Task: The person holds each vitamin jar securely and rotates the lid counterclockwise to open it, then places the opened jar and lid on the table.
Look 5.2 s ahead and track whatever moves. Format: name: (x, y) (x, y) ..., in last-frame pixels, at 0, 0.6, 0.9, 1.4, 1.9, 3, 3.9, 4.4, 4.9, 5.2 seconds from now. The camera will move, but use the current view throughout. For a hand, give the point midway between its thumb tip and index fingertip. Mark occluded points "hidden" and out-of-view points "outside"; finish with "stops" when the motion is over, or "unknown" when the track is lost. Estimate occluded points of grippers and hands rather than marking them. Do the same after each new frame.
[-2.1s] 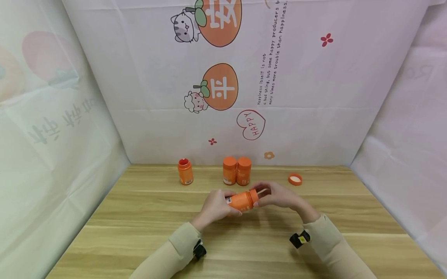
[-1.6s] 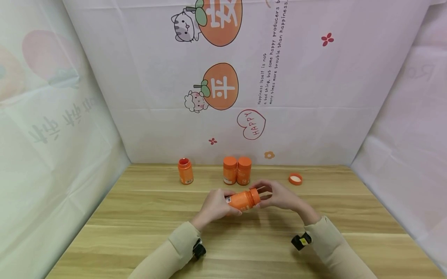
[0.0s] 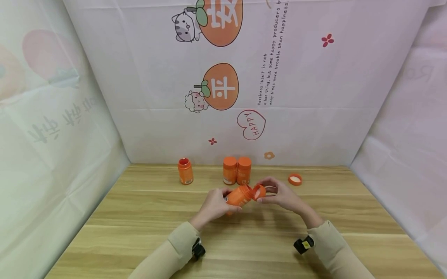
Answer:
orange vitamin jar: (239, 196) (236, 193) (233, 192) (227, 190) (222, 189) (211, 185) (201, 184) (196, 184) (192, 185) (190, 185)
orange jar lid: (259, 192) (261, 191) (263, 191) (267, 191) (270, 191) (275, 192) (282, 193) (286, 193) (290, 193) (292, 193)
left hand: (243, 202) (240, 198) (238, 197) (233, 195) (228, 193) (215, 189) (206, 187) (201, 186) (197, 187) (195, 187)
right hand: (262, 192) (265, 189) (265, 190) (270, 190) (272, 190) (279, 192) (286, 193) (289, 193) (294, 194) (295, 193)

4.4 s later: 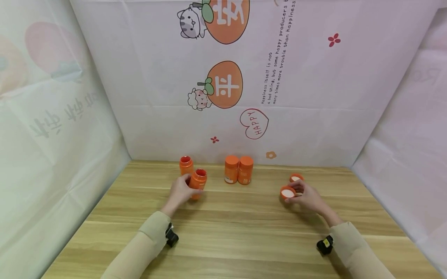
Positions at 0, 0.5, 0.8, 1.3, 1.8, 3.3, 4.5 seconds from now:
orange vitamin jar: (198, 182) (194, 183) (192, 183) (189, 183) (187, 183) (182, 181) (182, 179)
orange jar lid: (288, 193) (292, 193) (294, 193) (297, 192) (300, 191) stops
left hand: (203, 185) (199, 185) (197, 186) (195, 186) (193, 186) (187, 184) (186, 181)
right hand: (291, 193) (295, 194) (297, 193) (299, 192) (302, 191) (305, 189) (305, 189)

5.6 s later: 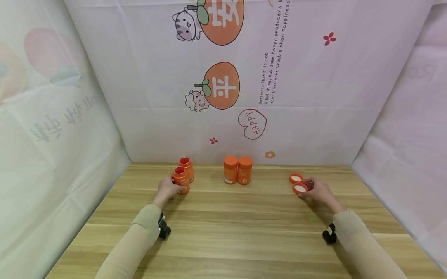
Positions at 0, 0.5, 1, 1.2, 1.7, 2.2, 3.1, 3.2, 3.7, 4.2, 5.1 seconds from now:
left hand: (186, 182) (184, 184) (181, 188) (181, 190) (187, 194) (197, 191) (211, 186) (213, 185) (218, 184) (222, 182) (227, 176)
right hand: (305, 189) (306, 190) (310, 193) (311, 195) (308, 197) (297, 199) (282, 193) (281, 193) (275, 193) (270, 192) (265, 191)

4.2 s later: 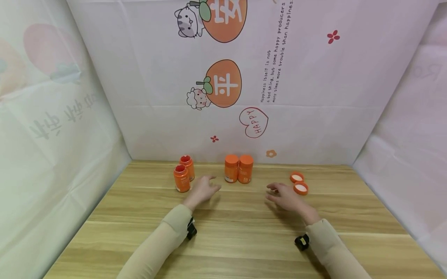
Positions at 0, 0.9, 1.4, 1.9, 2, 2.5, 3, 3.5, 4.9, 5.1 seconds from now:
orange vitamin jar: (231, 171) (231, 171) (231, 171) (231, 171) (232, 170) (231, 171) (231, 171) (230, 174) (229, 180) (230, 181)
orange jar lid: (232, 159) (232, 159) (232, 159) (232, 159) (232, 159) (232, 159) (231, 161) (231, 163) (234, 171) (236, 173)
left hand: (223, 181) (228, 174) (230, 173) (235, 171) (236, 172) (236, 171) (236, 172) (236, 172) (234, 182) (234, 184)
right hand: (271, 191) (266, 191) (267, 191) (267, 191) (267, 191) (268, 191) (268, 191) (268, 191) (262, 189) unknown

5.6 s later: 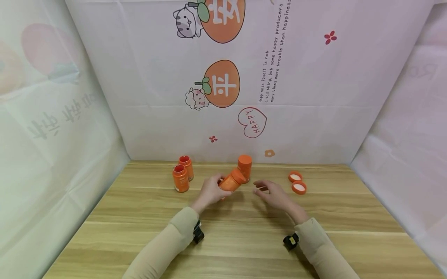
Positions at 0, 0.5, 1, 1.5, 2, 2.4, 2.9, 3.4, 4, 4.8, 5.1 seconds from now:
orange vitamin jar: (230, 184) (233, 187) (236, 191) (237, 194) (236, 196) (236, 198) (236, 198) (236, 199) (236, 201) stops
orange jar lid: (238, 177) (241, 181) (245, 186) (247, 189) (247, 191) (247, 192) stops
left hand: (235, 187) (237, 190) (239, 195) (241, 198) (241, 200) (242, 201) (242, 200) (242, 202) stops
right hand: (257, 187) (254, 184) (251, 183) (249, 184) (246, 187) (247, 188) (246, 189) (246, 190) (247, 191) (249, 194) (250, 195)

